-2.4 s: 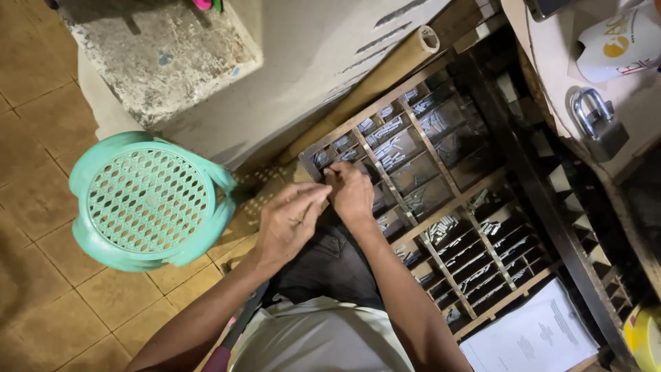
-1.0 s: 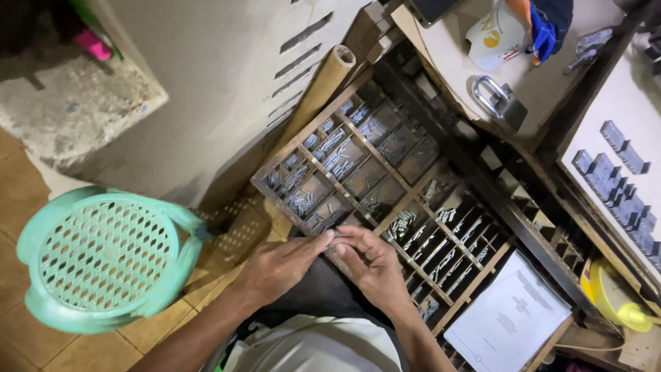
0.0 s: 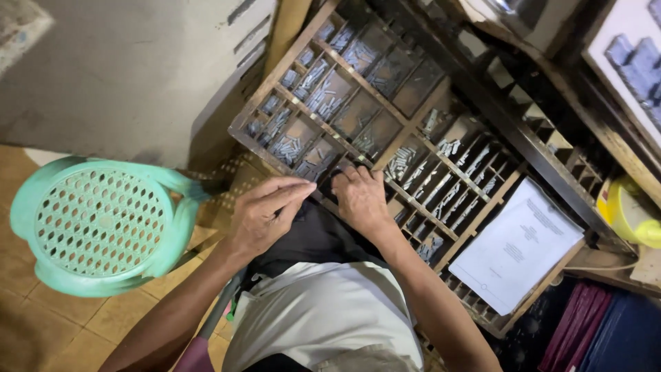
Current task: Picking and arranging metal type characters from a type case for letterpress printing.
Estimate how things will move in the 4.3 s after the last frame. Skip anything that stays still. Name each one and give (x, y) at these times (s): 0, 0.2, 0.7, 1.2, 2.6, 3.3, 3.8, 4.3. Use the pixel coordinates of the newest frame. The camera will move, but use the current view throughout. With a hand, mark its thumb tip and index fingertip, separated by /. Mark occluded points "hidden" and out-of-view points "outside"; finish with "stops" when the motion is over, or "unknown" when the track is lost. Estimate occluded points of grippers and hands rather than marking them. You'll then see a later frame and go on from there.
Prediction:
row of metal type: hidden hidden (343, 209) (357, 221) hidden hidden (444, 256) (443, 260)
metal type piece: hidden hidden hidden hidden hidden (415, 243) (443, 254) (440, 254)
left hand: (307, 186)/(317, 179) (322, 199)/(333, 194) (342, 211)/(352, 199) (348, 226)/(363, 208) (361, 235)/(375, 232) (418, 266)/(430, 257) (438, 256)/(457, 249) (435, 261)/(458, 246)
right hand: (334, 190)/(338, 186) (347, 188)/(349, 185) (379, 216)/(382, 204) (361, 225)/(355, 218) (398, 229)/(397, 223) (420, 247)/(414, 243) (452, 259)/(450, 252) (447, 259)/(442, 253)

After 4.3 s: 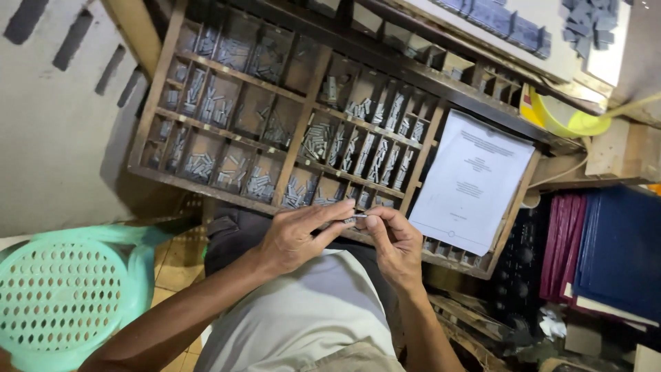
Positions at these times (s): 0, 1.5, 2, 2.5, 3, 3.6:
row of metal type: (349, 220) (346, 219) (269, 185) (182, 145) hidden hidden
left hand: (346, 224)/(355, 202) (336, 222)/(345, 216) (261, 188)/(262, 178) (195, 151)/(173, 126) (193, 152)/(182, 136) (280, 176)/(280, 178)
right hand: (368, 217)/(364, 213) (366, 216)/(364, 217) (248, 98)/(250, 101) (209, 50)/(221, 48) (216, 56)/(221, 46) (325, 182)/(322, 179)

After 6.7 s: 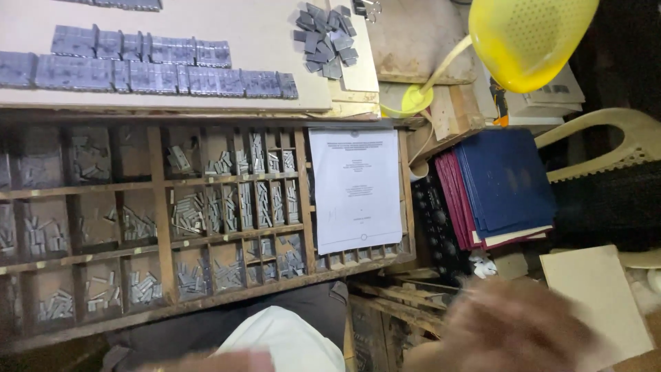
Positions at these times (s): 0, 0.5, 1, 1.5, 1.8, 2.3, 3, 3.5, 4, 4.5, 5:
row of metal type: hidden hidden (290, 279) (291, 278) (290, 280) hidden hidden hidden (215, 301) (60, 345) (6, 347)
metal type piece: hidden (318, 258) (299, 273) hidden hidden hidden hidden hidden hidden hidden hidden
left hand: (278, 362)/outside (279, 269)/(281, 264) (285, 280)/(290, 261) (286, 282)/(290, 259) (289, 282)/(289, 260) (277, 278)/(279, 264) (284, 281)/(286, 269) (292, 286)/(292, 272) (218, 306)/(223, 282) (74, 348)/(44, 323) (20, 350)/outside
right hand: (479, 299)/(465, 287) (327, 257)/(326, 252) (306, 272)/(302, 274) (302, 272)/(292, 279) (306, 274)/(294, 279) (306, 247)/(300, 247) (305, 250)/(300, 247) (304, 250)/(299, 248) (216, 246)/(218, 241) (50, 159)/(51, 152) (52, 151)/(59, 145)

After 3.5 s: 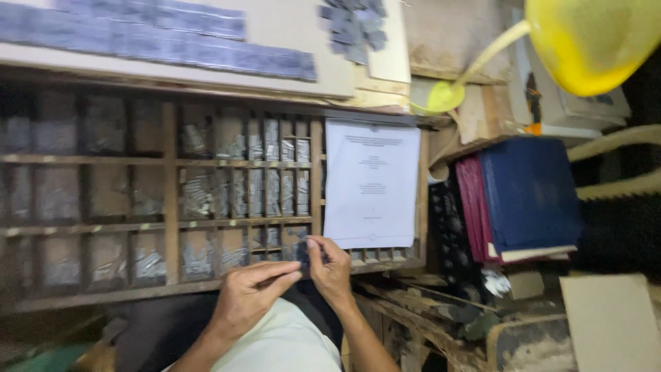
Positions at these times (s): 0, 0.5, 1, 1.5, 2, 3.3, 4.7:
row of metal type: hidden (217, 285) (60, 312) (8, 308) outside (106, 278) hidden
left hand: (296, 278)/(297, 264) (220, 291)/(226, 266) (73, 317)/(46, 288) (20, 313)/outside (10, 304)/outside (126, 279)/(90, 259) (41, 291)/(35, 276)
right hand: (312, 243)/(307, 240) (223, 230)/(226, 225) (69, 126)/(71, 120) (72, 119)/(79, 114) (62, 120)/(59, 119) (103, 282)/(102, 271) (58, 199)/(53, 190)

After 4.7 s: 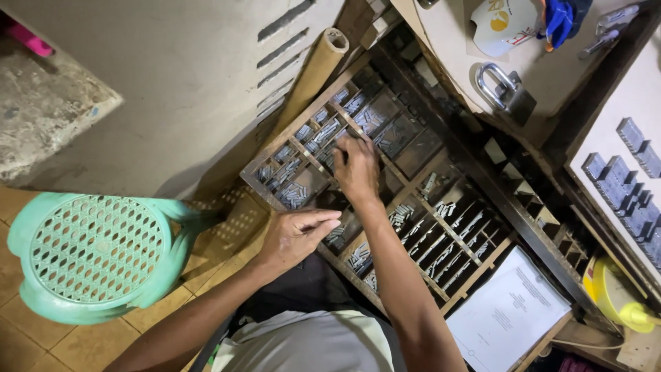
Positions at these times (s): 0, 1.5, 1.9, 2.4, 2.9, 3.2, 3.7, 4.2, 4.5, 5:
row of metal type: hidden (367, 260) (365, 256) (345, 238) (358, 244) (367, 248) (383, 256) (411, 305) (397, 300) hidden
left hand: (333, 221)/(341, 211) (367, 261)/(381, 247) (364, 256)/(379, 244) (341, 241)/(354, 225) (336, 230)/(347, 223) (339, 230)/(350, 221) (380, 258)/(395, 242) (407, 304)/(423, 297) (388, 301)/(406, 293) (367, 285)/(382, 277)
right hand: (333, 152)/(337, 146) (378, 259)/(370, 254) (385, 255)/(377, 248) (359, 231)/(352, 232) (347, 172)/(358, 175) (354, 183)/(359, 181) (403, 258)/(409, 249) (399, 298)/(395, 289) (408, 293)/(407, 285) (448, 276)/(454, 267)

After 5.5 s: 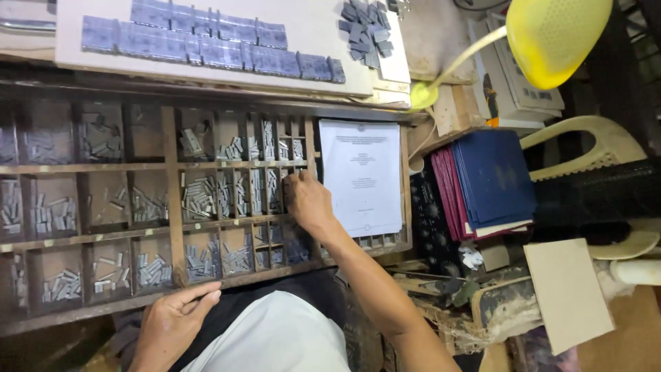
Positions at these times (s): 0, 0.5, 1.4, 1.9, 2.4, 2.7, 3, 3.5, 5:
row of metal type: hidden hidden hidden (268, 265) (275, 271) (271, 272) (269, 276) (269, 283) (267, 284)
metal type piece: hidden hidden (289, 248) (299, 261) (285, 266) hidden hidden hidden hidden
left hand: (216, 294)/(221, 287) (228, 292)/(231, 282) (266, 270)/(267, 257) (274, 266)/(273, 247) (275, 273)/(278, 251) (273, 276)/(274, 254) (274, 277)/(271, 253) (276, 287)/(275, 261) (277, 294)/(271, 261)
right hand: (300, 196)/(291, 181) (303, 199)/(294, 187) (295, 248)/(291, 244) (304, 253)/(305, 240) (289, 267)/(296, 250) (289, 269)/(288, 251) (293, 276)/(289, 257) (293, 284)/(291, 263) (295, 288)/(289, 269)

